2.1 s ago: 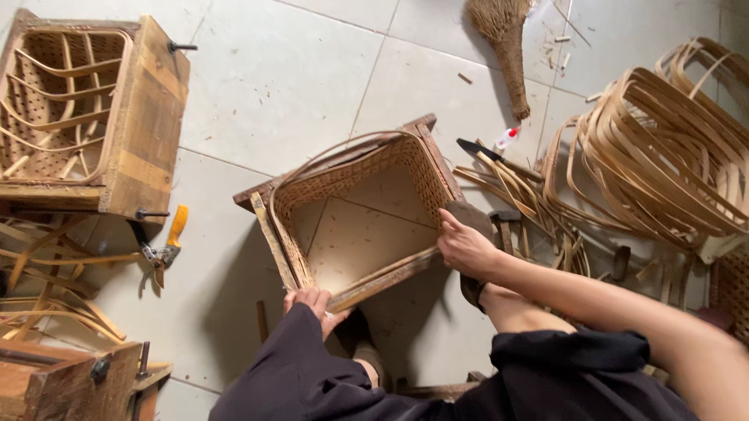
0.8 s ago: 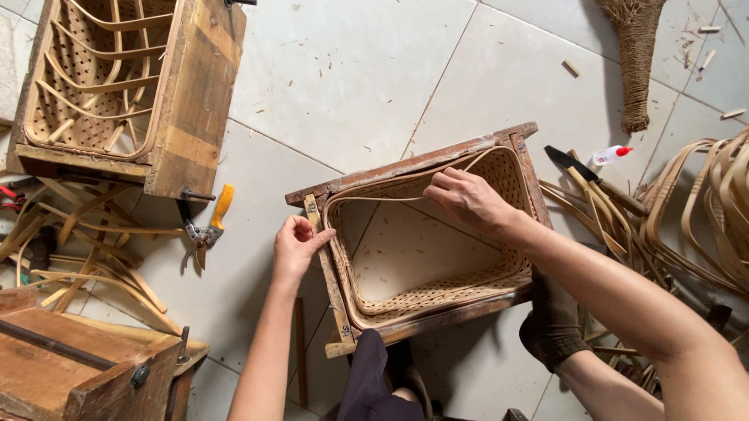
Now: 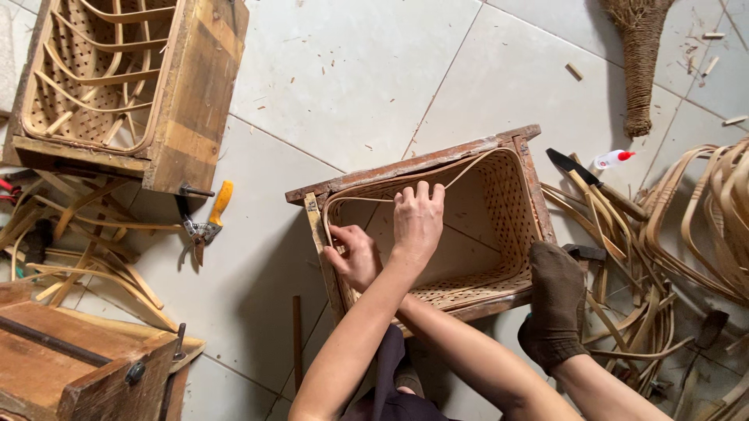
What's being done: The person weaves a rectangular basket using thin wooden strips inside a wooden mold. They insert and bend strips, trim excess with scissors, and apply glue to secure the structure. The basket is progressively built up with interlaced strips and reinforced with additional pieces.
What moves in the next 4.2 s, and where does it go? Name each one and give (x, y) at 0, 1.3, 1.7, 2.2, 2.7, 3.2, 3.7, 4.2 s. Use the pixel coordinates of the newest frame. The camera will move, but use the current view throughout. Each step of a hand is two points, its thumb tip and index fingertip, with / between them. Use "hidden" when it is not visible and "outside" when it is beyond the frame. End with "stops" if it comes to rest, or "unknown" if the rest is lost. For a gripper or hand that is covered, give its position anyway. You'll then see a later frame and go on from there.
thin bamboo rim hoop: (412, 199) (405, 204) (404, 202) (403, 214) (401, 206) (394, 203) (401, 196) (399, 199)
left hand: (430, 200)/(432, 192) (420, 197)/(427, 192) (423, 189)/(426, 190) (425, 211)/(423, 214) (423, 201)/(423, 203) stops
right hand: (324, 246)/(327, 225) (515, 222)/(535, 206) (531, 219)/(530, 205) (520, 208)/(522, 209) (520, 211)/(526, 210) (581, 254)/(594, 245) (501, 165)/(504, 147) (503, 168)/(504, 153)

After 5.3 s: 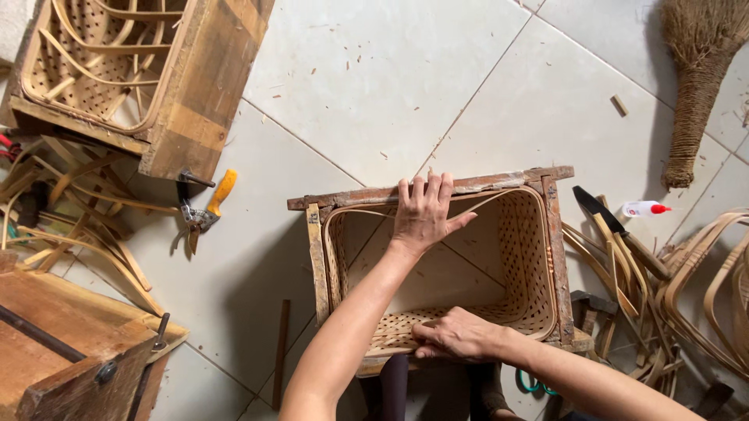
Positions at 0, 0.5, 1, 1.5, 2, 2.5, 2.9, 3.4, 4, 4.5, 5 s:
wooden mold with woven basket: (435, 269) (435, 269) (435, 269) (435, 274) (439, 270) (441, 279) (441, 279) (441, 279) (441, 279) (418, 279) (397, 243)
thin bamboo rim hoop: (426, 216) (424, 216) (427, 209) (436, 218) (435, 219) (431, 219) (425, 215) (428, 216) (440, 224) stops
left hand: (473, 215)/(442, 175) (468, 217)/(438, 180) (465, 214)/(437, 187) (318, 225)/(305, 223) (329, 239)/(313, 237) (377, 243)/(362, 208) (466, 215)/(433, 185) (460, 217)/(427, 191) (443, 272)/(436, 220) (399, 381)/(423, 323) (388, 352)/(421, 311)
right hand: (420, 352)/(426, 338) (411, 352)/(413, 333) (409, 349)/(410, 330) (431, 230)/(429, 211) (429, 223)/(426, 214) (423, 327)/(420, 314) (416, 351)/(428, 340) (409, 354)/(422, 343) (483, 332)/(473, 311) (557, 370)/(549, 339) (484, 350)/(485, 328)

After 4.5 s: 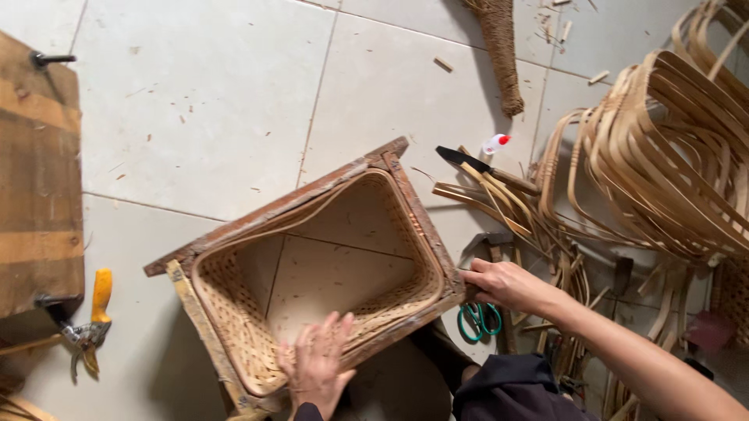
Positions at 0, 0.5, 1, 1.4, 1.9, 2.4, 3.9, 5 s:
wooden mold with woven basket: (314, 278) (271, 256) (278, 274) (307, 315) (329, 329) (316, 368) (318, 335) (318, 335)
long bamboo strip: hidden hidden hidden (565, 268) (562, 242) (446, 386) (315, 303) (335, 312)
left hand: (353, 378)/(345, 315) (326, 356)/(338, 305) (351, 365)/(344, 335) (386, 362)/(377, 340) (416, 353)/(407, 338) (443, 320)/(423, 288) (357, 301)/(373, 283) (385, 372)/(385, 359)
right hand: (477, 299)/(461, 276) (407, 313)/(403, 293) (525, 259)/(535, 254) (542, 247)/(560, 237) (580, 261)/(586, 251) (448, 259)/(441, 238) (252, 258)/(254, 253) (531, 239)/(531, 226)

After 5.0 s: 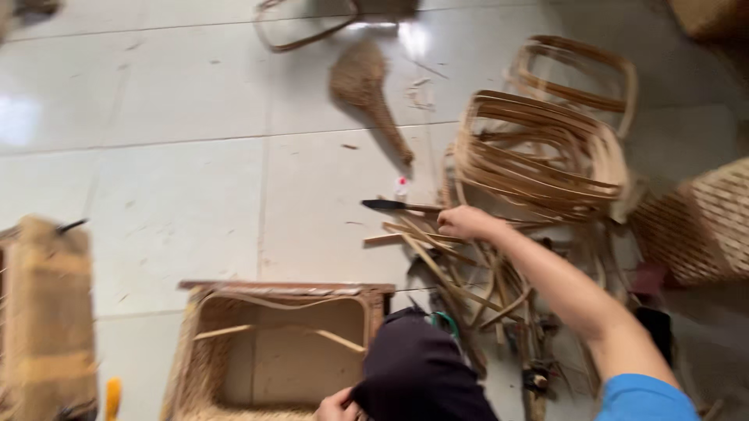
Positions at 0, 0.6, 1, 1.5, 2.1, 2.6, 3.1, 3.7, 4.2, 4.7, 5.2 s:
wooden mold with woven basket: (275, 357) (275, 357) (275, 357) (275, 357) (275, 357) (275, 357) (275, 357) (275, 357) (275, 357) (275, 357) (287, 335)
long bamboo strip: (431, 237) (434, 241) (500, 257) (236, 369) (233, 386) (223, 372) (223, 365) (224, 365) (220, 360) (212, 364) (219, 236)
left hand: (363, 387)/(363, 377) (361, 409)/(359, 404) (362, 385)/(358, 376) (347, 367)/(332, 342) (349, 358)/(346, 343) (354, 352)/(356, 350) (348, 352)/(348, 347) (325, 343)/(321, 335) (323, 340)/(322, 333) (334, 330)/(327, 321) (283, 360)/(276, 347)
right hand: (436, 232)/(436, 224) (449, 270)/(455, 262) (532, 271)/(536, 270) (265, 290)/(248, 274) (187, 369)/(193, 355) (186, 358)/(199, 344) (203, 346)/(214, 335) (236, 336)/(233, 331) (239, 331)/(233, 328) (236, 340)/(222, 329) outside/(353, 412)

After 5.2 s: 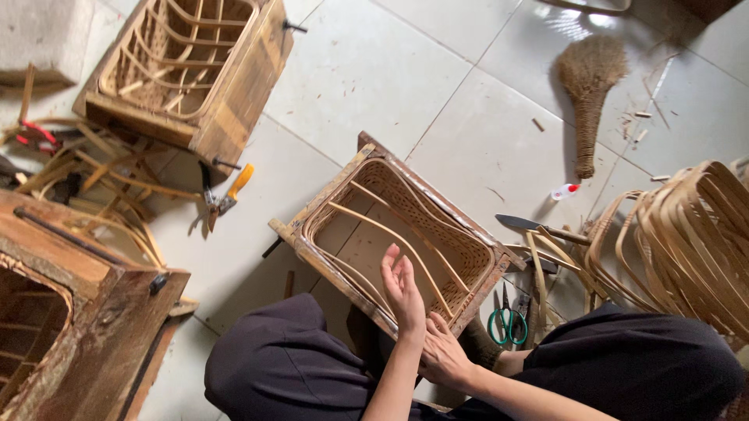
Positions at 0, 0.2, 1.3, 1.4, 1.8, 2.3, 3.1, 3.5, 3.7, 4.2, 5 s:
wooden mold with woven basket: (396, 246) (395, 245) (388, 200) (386, 205) (391, 226) (398, 237) (398, 234) (410, 219) stops
thin bamboo rim hoop: (427, 209) (427, 209) (427, 209) (427, 209) (427, 209) (427, 209) (427, 209) (427, 209) (411, 177) stops
short bamboo strip: hidden hidden hidden hidden (580, 222) (576, 204) (506, 178) (502, 189) (494, 197) (487, 201) (490, 188)
left hand: (402, 263)/(396, 248) (415, 289)/(416, 271) (372, 276)/(385, 240) (375, 284)/(383, 248) (413, 309)/(413, 271) (425, 310)/(426, 274) (431, 304)/(433, 276) (454, 233)/(443, 214) (429, 186)/(432, 166) (429, 181)/(430, 174) (424, 305)/(415, 274)
right hand: (411, 362)/(407, 340) (410, 354)/(404, 326) (466, 263)/(468, 259) (469, 261)/(472, 260) (518, 224)/(522, 219) (548, 214)/(546, 219) (475, 175)/(468, 179) (461, 182)/(461, 188) (456, 186)/(456, 195) (451, 194)/(451, 197) (504, 236)/(508, 226)

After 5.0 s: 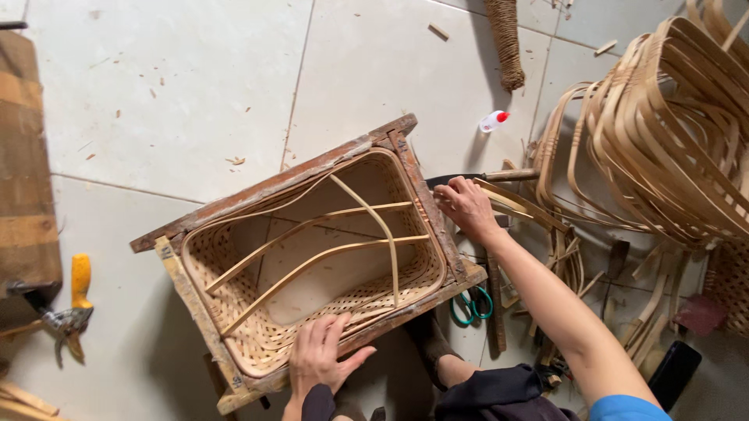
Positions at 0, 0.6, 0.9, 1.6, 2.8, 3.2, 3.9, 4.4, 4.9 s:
short bamboo strip: (497, 201) (393, 232) (348, 255) (363, 250) (346, 242) stops
left hand: (367, 348)/(344, 318) (367, 336)/(345, 316) (365, 340)/(345, 323) (298, 195)/(290, 183) (266, 205)/(263, 193) (266, 200)/(261, 193) (332, 348)/(314, 319) (326, 363)/(317, 331) (330, 368)/(321, 340)
right hand: (439, 203)/(441, 189) (384, 160)/(372, 161) (333, 178)/(331, 181) (337, 192)/(342, 188) (288, 188)/(266, 158) (287, 194)/(269, 162) (344, 326)/(322, 307) (347, 339)/(325, 327) (473, 196)/(483, 186)

